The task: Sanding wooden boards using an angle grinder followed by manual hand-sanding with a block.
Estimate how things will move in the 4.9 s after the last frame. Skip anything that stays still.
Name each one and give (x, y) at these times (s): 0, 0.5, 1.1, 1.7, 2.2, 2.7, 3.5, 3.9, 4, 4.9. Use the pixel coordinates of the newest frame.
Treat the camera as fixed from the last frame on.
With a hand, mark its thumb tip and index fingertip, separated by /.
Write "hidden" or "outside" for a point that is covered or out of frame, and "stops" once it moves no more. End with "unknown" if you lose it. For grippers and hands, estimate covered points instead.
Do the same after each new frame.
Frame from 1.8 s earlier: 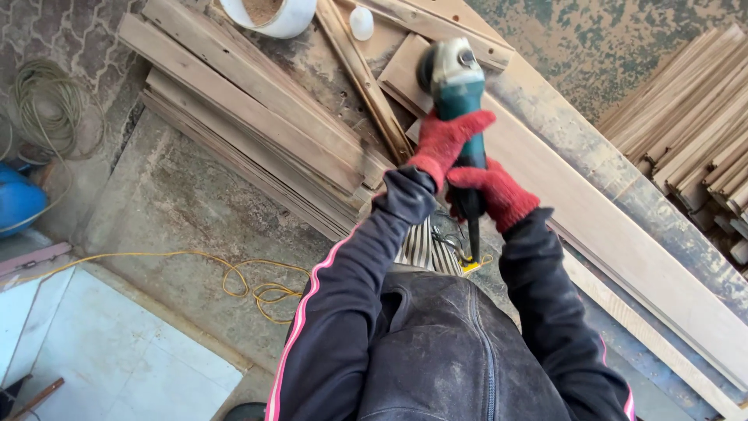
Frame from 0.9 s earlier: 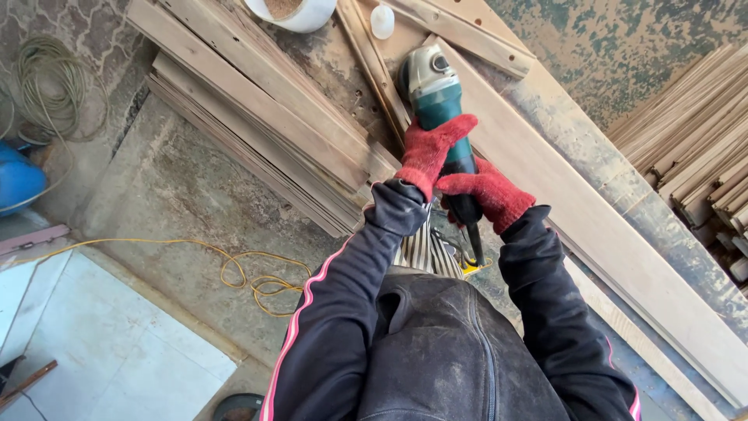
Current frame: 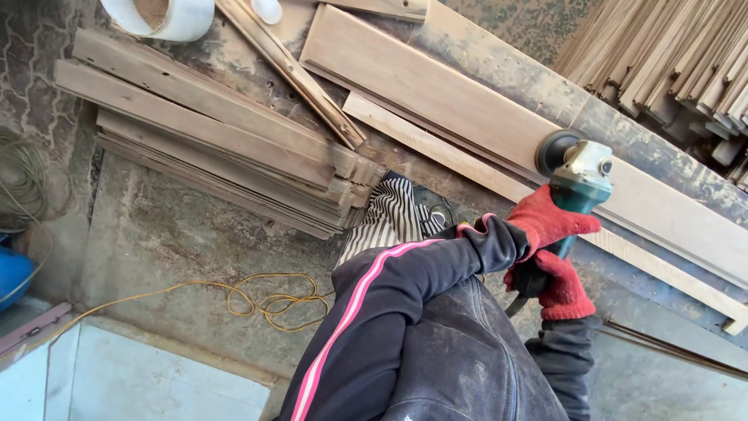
green angle grinder: (573, 203) (442, 140) (374, 94) (546, 180) (406, 79) (345, 49) (569, 196) (427, 96) (387, 70) (547, 183)
left hand: (597, 222)/(570, 195) (477, 153)/(454, 137) (414, 103)/(390, 97) (563, 206)/(539, 180) (440, 91)/(418, 83) (350, 42)/(366, 63) (595, 220)/(568, 191) (459, 110)/(436, 99) (426, 79)/(400, 72) (576, 205)/(550, 179)
right hand: (527, 254)/(524, 246) (426, 219)/(427, 199) (376, 177)/(385, 163) (497, 236)/(499, 231) (392, 157)/(397, 151) (352, 125)/(363, 118) (522, 244)/(525, 236) (414, 174)/(419, 164) (385, 153)/(391, 144) (505, 240)/(505, 231)

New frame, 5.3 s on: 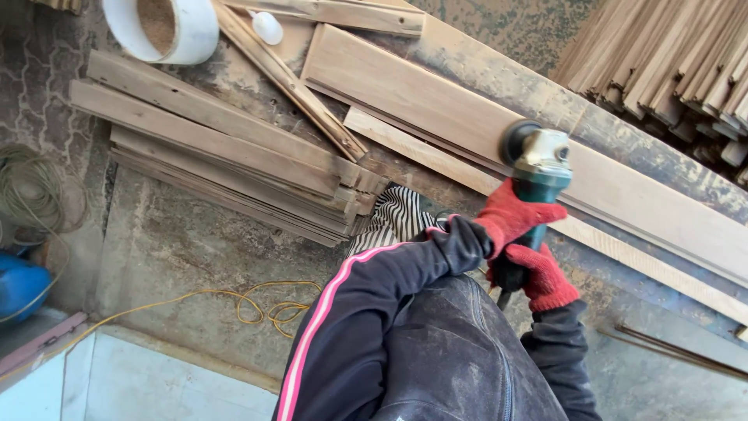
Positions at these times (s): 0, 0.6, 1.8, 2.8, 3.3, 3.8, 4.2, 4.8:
green angle grinder: (535, 192) (341, 91) (349, 92) (446, 142) (538, 191) (529, 157) (619, 215) (626, 210)
left hand: (566, 213)/(539, 185) (356, 98)/(360, 96) (394, 100)/(369, 95) (476, 157)/(461, 146) (561, 213)/(542, 191) (554, 180)/(539, 167) (630, 247)/(617, 227) (644, 244)/(623, 217)
right hand: (498, 252)/(500, 239) (351, 167)/(362, 155) (364, 166)/(372, 152) (446, 223)/(449, 207) (505, 254)/(501, 247) (505, 227)/(508, 220) (564, 258)/(563, 250) (579, 252)/(573, 251)

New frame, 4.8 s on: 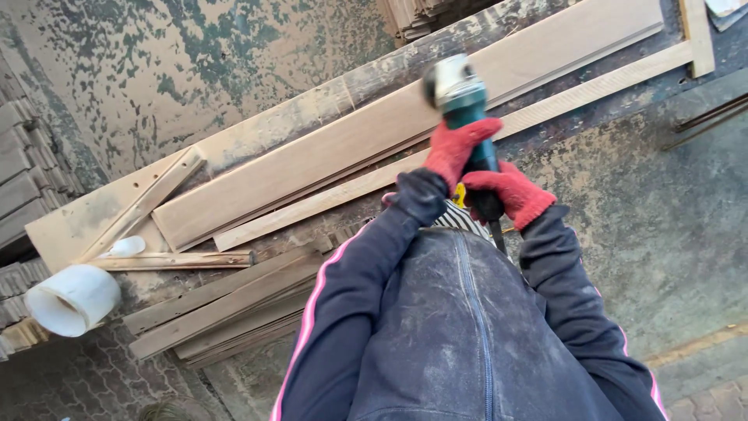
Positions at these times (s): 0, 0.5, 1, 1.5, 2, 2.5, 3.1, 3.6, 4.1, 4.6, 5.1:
green angle grinder: (465, 116) (433, 133) (537, 98) (548, 105) (652, 129) (739, 155) (579, 56) (507, 97) (566, 66) (589, 42) (576, 56)
long wide wooden board: (403, 119) (403, 119) (403, 119) (403, 119) (382, 95) (416, 115) (406, 125) (409, 133) (407, 129) stops
left hand: (502, 127)/(479, 116) (469, 135)/(448, 133) (571, 114)/(545, 106) (472, 77)/(453, 68) (370, 75)/(362, 57) (407, 75)/(406, 51) (404, 69)/(395, 65) (401, 65)/(396, 62) (398, 69)/(395, 61) (396, 73)/(394, 63) (396, 73)/(393, 67)
right hand: (464, 182)/(470, 180) (443, 195)/(447, 184) (523, 167)/(524, 163) (520, 157)/(529, 135) (613, 200)/(600, 154) (693, 206)/(693, 143) (562, 87)/(559, 74) (498, 122)/(493, 106) (545, 94)/(539, 86) (562, 71)/(556, 67) (554, 82)/(548, 75)

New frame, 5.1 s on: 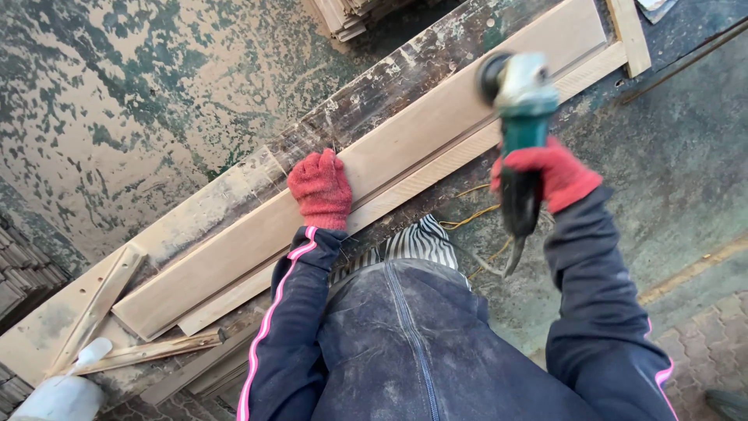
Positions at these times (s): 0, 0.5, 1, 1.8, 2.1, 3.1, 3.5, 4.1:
green angle grinder: (525, 132) (534, 145) (427, 197) (442, 187) (531, 141) (501, 165) (458, 183) (453, 185)
long wide wooden board: (376, 156) (380, 155) (367, 164) (371, 167) (376, 170) stops
left hand: (339, 160)/(334, 156) (341, 161)/(335, 158) (341, 162)/(339, 166) (340, 166)/(338, 171) (339, 169)/(337, 173) (335, 165)/(335, 179) (344, 179)/(336, 164) (349, 182)/(328, 167)
right hand: (503, 167)/(498, 150) (511, 179)/(505, 158) (430, 235)/(424, 202) (440, 221)/(436, 194) (504, 180)/(504, 158) (486, 199)/(480, 174) (449, 218)/(446, 196) (448, 220)/(442, 192)

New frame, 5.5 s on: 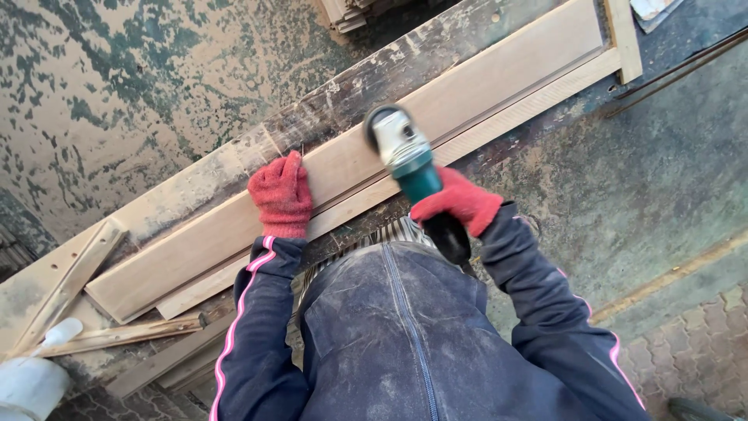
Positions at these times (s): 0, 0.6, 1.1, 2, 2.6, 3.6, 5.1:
green angle grinder: (417, 180) (536, 109) (532, 135) (411, 258) (519, 270) outside hidden
long wide wooden board: (351, 159) (353, 156) (352, 161) (349, 188) (349, 188) (394, 99) (406, 102)
white sandpaper sanding pad: (654, 12) (654, 12) (654, 12) (654, 12) (654, 12) (654, 12) outside
left hand: (302, 167)/(300, 153) (299, 170)/(297, 151) (300, 171)/(299, 156) (370, 220)/(365, 196) (446, 251)/(439, 198) (399, 134)/(371, 85) (404, 140)/(371, 96)
right hand: (417, 215)/(413, 187) (521, 143)/(509, 127) (522, 165)/(509, 148) (406, 250)/(406, 218) (467, 253)/(469, 211) outside outside

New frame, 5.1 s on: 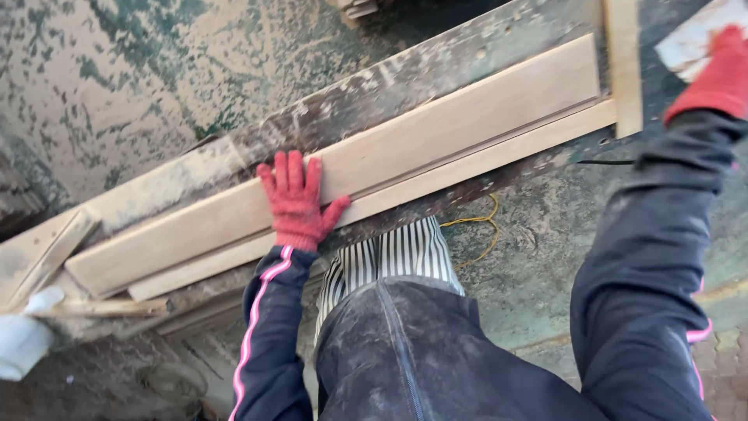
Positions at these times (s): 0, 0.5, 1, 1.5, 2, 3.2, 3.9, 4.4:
long wide wooden board: (351, 166) (327, 173) (303, 172) (322, 158) (336, 155) (310, 165) (321, 152) (325, 142)
white sandpaper sanding pad: (698, 42) (518, 70) hidden hidden hidden hidden hidden hidden
left hand: (350, 199)/(317, 159) (272, 198)/(226, 164) (266, 198)/(226, 165) (266, 189)/(228, 160) (270, 189)/(231, 160) (264, 184)/(232, 153) (268, 182)/(237, 155) (263, 175)/(232, 149)
right hand: (722, 24)/(711, 49) (490, 78)/(541, 47) (306, 154)/(334, 104) (432, 90)/(467, 53) (427, 88)/(471, 49) (323, 179)/(323, 130) (537, 4)/outside (552, 12)/outside

